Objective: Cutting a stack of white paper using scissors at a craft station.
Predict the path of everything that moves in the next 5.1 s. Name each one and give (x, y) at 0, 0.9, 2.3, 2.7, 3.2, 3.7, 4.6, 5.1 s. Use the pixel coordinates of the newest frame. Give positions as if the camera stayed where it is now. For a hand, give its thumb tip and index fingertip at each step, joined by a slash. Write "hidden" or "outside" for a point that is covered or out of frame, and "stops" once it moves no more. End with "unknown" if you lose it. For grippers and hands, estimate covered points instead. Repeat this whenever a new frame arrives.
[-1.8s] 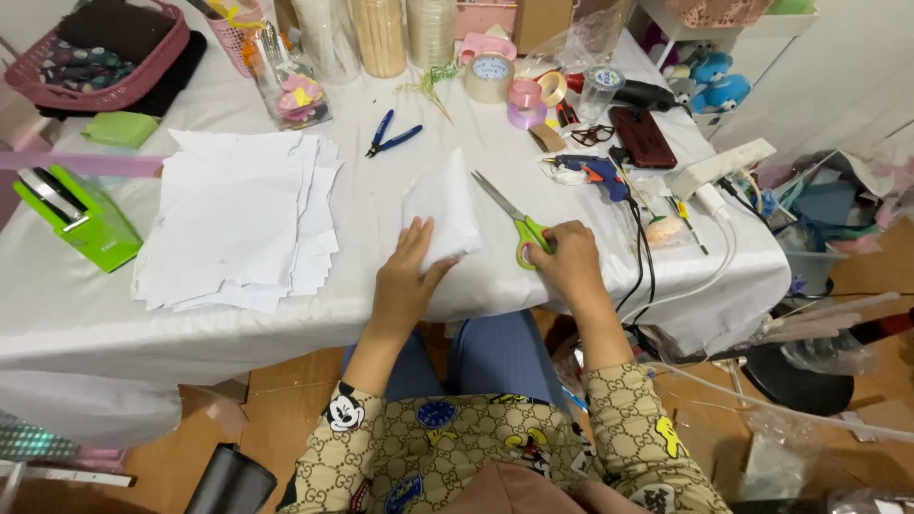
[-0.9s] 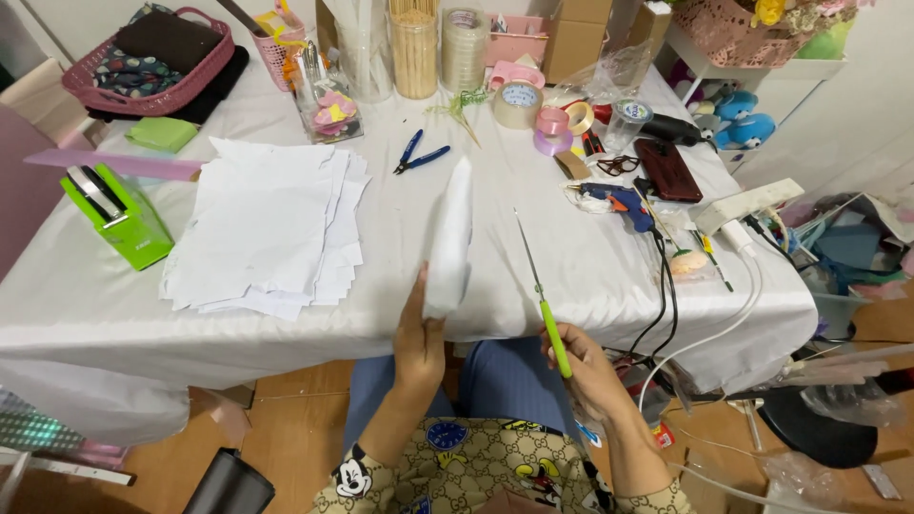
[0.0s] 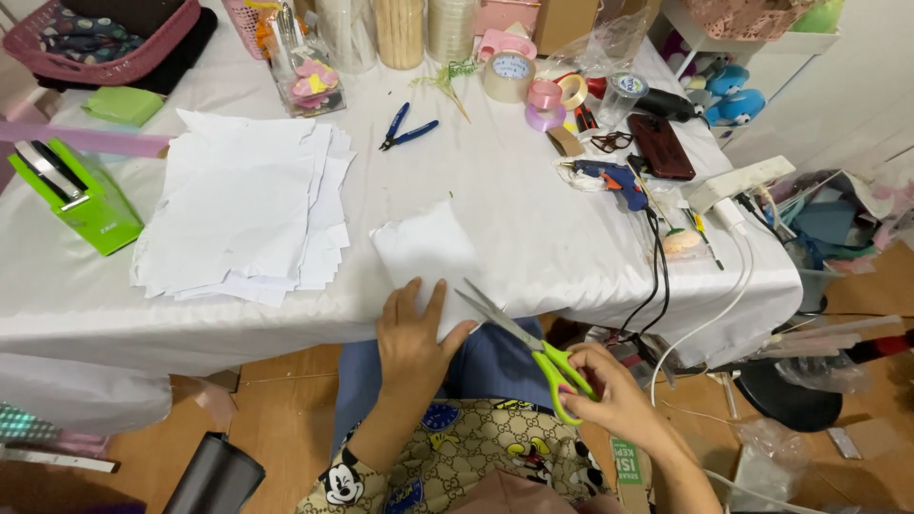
green-handled scissors: (534, 344) (541, 337) (525, 308) (585, 294) (534, 334) (541, 318) (548, 327) (563, 307)
folded white paper bundle: (430, 264) (438, 266) (434, 280) (416, 235) (425, 261) (438, 295) (460, 288) (454, 278)
left hand: (471, 322)/(441, 286) (481, 319)/(462, 282) (460, 370)/(453, 283) (381, 237)/(379, 212) (379, 240)/(405, 255) (401, 283)/(415, 292) (420, 313)/(416, 280) (424, 300)/(419, 266)
right hand: (560, 397)/(562, 383) (557, 390)/(572, 374) (534, 358)/(549, 342) (588, 352)/(589, 332) (549, 387)/(562, 357) (552, 372)/(581, 342) (559, 381)/(589, 350) (578, 350)/(611, 334)

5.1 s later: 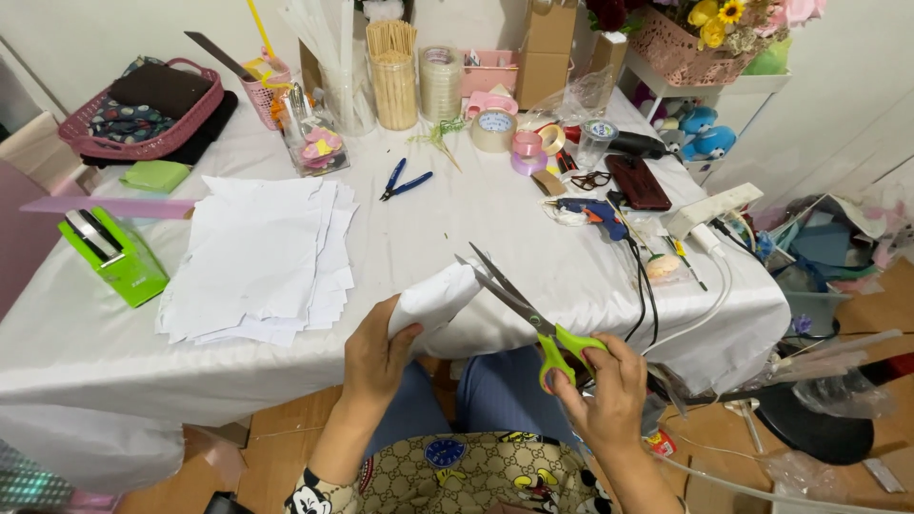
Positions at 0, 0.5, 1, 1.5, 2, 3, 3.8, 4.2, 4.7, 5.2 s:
green-handled scissors: (543, 327) (533, 337) (533, 330) (540, 349) (508, 361) (506, 333) (499, 324) (495, 323) (505, 323) (526, 344)
folded white paper bundle: (438, 304) (439, 305) (445, 312) (394, 285) (387, 276) (395, 281) (394, 285) (395, 285) (401, 292) (393, 290)
left hand: (412, 325)/(408, 296) (416, 327)/(407, 297) (417, 329)/(415, 303) (327, 271)/(365, 271) (337, 289)/(376, 262) (359, 320)/(379, 285) (363, 325)/(378, 301) (366, 325)/(378, 294) (367, 330)/(378, 310) (339, 301)/(334, 281)
right hand: (560, 366)/(588, 349) (553, 386)/(566, 367) (548, 380)/(560, 362) (555, 405)/(572, 377) (520, 410)/(538, 378) (515, 379)/(538, 356) (511, 374)/(530, 349) (506, 372)/(522, 352) (516, 369)/(528, 350) (541, 390)/(561, 361)

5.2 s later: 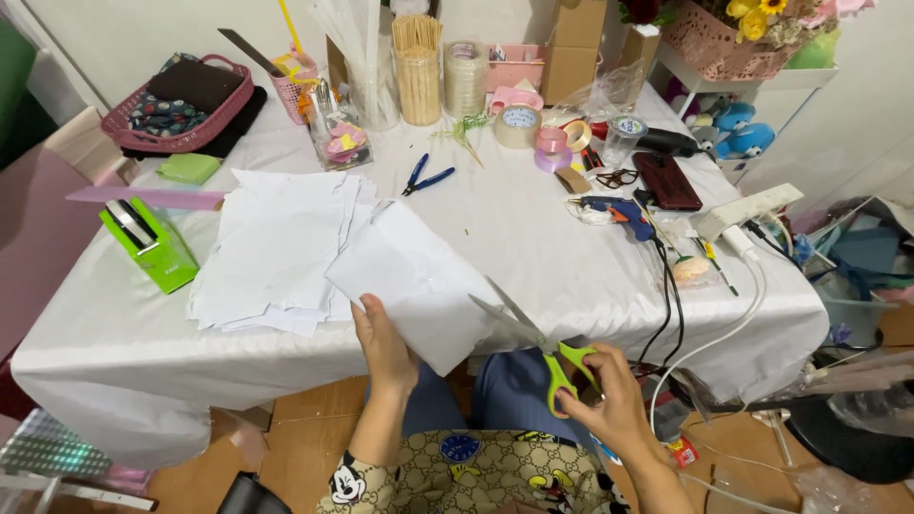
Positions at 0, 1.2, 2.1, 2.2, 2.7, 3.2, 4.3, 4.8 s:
green-handled scissors: (546, 344) (541, 326) (531, 251) (530, 249) (534, 261) (513, 329) (491, 317) (499, 323)
folded white paper bundle: (414, 286) (439, 285) stops
left hand: (361, 294)/(356, 275) (393, 256)/(413, 262) (440, 324)/(437, 284) (418, 309)/(418, 281) (427, 335)/(422, 291) (448, 338)/(438, 299) (462, 350)/(453, 304) (465, 349)/(456, 304)
right hand: (560, 392)/(582, 363) (552, 374)/(567, 355) (536, 287)/(558, 274) (535, 286)/(557, 273) (544, 295)/(563, 283) (536, 380)/(555, 356) (507, 362)/(523, 345) (516, 369)/(530, 355)

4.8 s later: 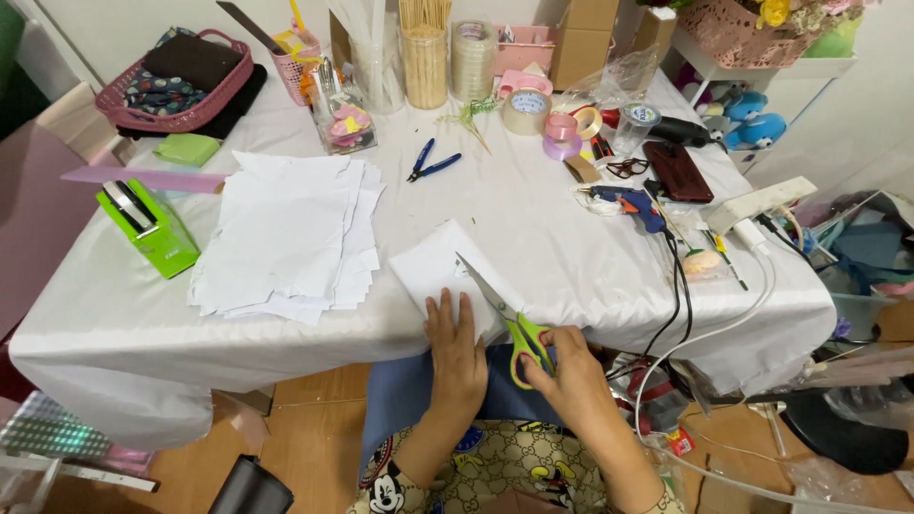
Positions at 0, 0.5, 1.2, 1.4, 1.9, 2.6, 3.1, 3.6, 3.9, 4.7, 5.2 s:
green-handled scissors: (508, 314) (507, 310) (504, 301) (509, 307) (546, 283) (542, 257) stops
folded white paper bundle: (450, 278) (450, 278) (449, 278) (450, 279) (450, 289) (454, 294) (464, 295) (468, 343) (459, 355) (460, 387) (473, 392)
left hand: (473, 340)/(464, 294) (471, 339)/(461, 295) (471, 341)/(459, 298) (468, 334)/(453, 297) (454, 340)/(403, 309) (444, 342)/(419, 308) (464, 343)/(419, 303) (424, 356)/(386, 304) (429, 349)/(404, 310) (423, 348)/(404, 322) (432, 348)/(421, 330)
right hand: (524, 361)/(539, 346) (523, 352)/(535, 343) (518, 343)/(533, 334) (525, 352)/(542, 338) (558, 323)/(575, 311) (472, 372)/(475, 304) (498, 352)/(494, 324) (525, 330)/(553, 270) (526, 336)/(521, 310) (538, 346)/(529, 329) (537, 357)/(526, 343)

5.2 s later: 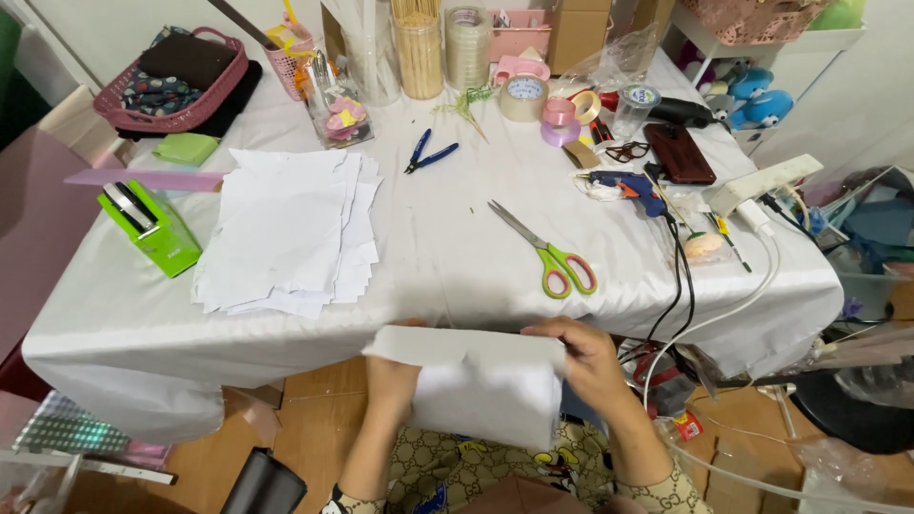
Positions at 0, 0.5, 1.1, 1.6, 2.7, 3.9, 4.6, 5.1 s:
green-handled scissors: (540, 246) (540, 246) (540, 246) (540, 246) (537, 246) (564, 350) (542, 340) (536, 339)
folded white paper bundle: (474, 383) (456, 315) (483, 344) (494, 338) (441, 277) (443, 271) (444, 268) (443, 262)
left hand: (432, 339)/(421, 322) (401, 316)/(401, 319) (401, 328)/(404, 353) (440, 350)/(445, 317) (446, 320)/(463, 303) (483, 347)/(465, 310) (446, 341)/(446, 310) (428, 336)/(434, 309)
right hand: (536, 346)/(526, 333) (545, 365)/(551, 352) (530, 364)/(543, 321) (551, 338)/(566, 299) (545, 286)/(562, 273) (581, 402)/(594, 393) (561, 388)/(578, 367) (559, 381)/(574, 365)

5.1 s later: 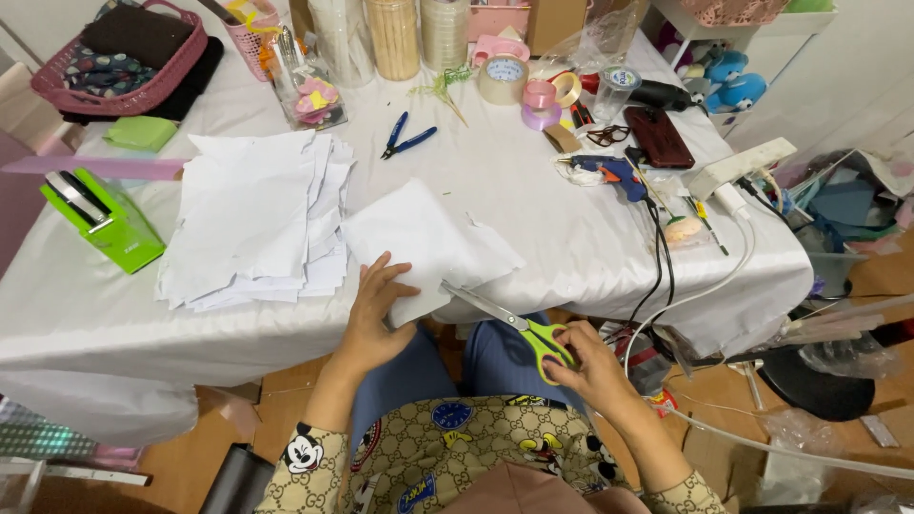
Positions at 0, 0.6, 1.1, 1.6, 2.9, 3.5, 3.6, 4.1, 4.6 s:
green-handled scissors: (520, 324) (514, 337) (509, 335) (511, 343) (531, 317) (538, 224) stops
folded white paper bundle: (424, 248) (428, 250) (429, 249) (430, 247) (419, 249) (413, 261) (412, 261) (424, 272) (446, 260)
left hand: (410, 325)/(416, 297) (409, 319)/(419, 296) (410, 319)/(419, 296) (424, 305)/(425, 283) (410, 304)/(407, 265) (379, 314)/(338, 269) (385, 318)/(339, 261) (374, 280)/(371, 252) (361, 288)/(355, 239)
right hand: (543, 366)/(558, 349) (535, 379)/(548, 366) (528, 376)/(538, 370) (525, 387)/(537, 378) (542, 365)/(554, 357) (549, 257)/(571, 247) (546, 256)/(567, 244) (482, 301)/(474, 263) (528, 252)/(535, 233)

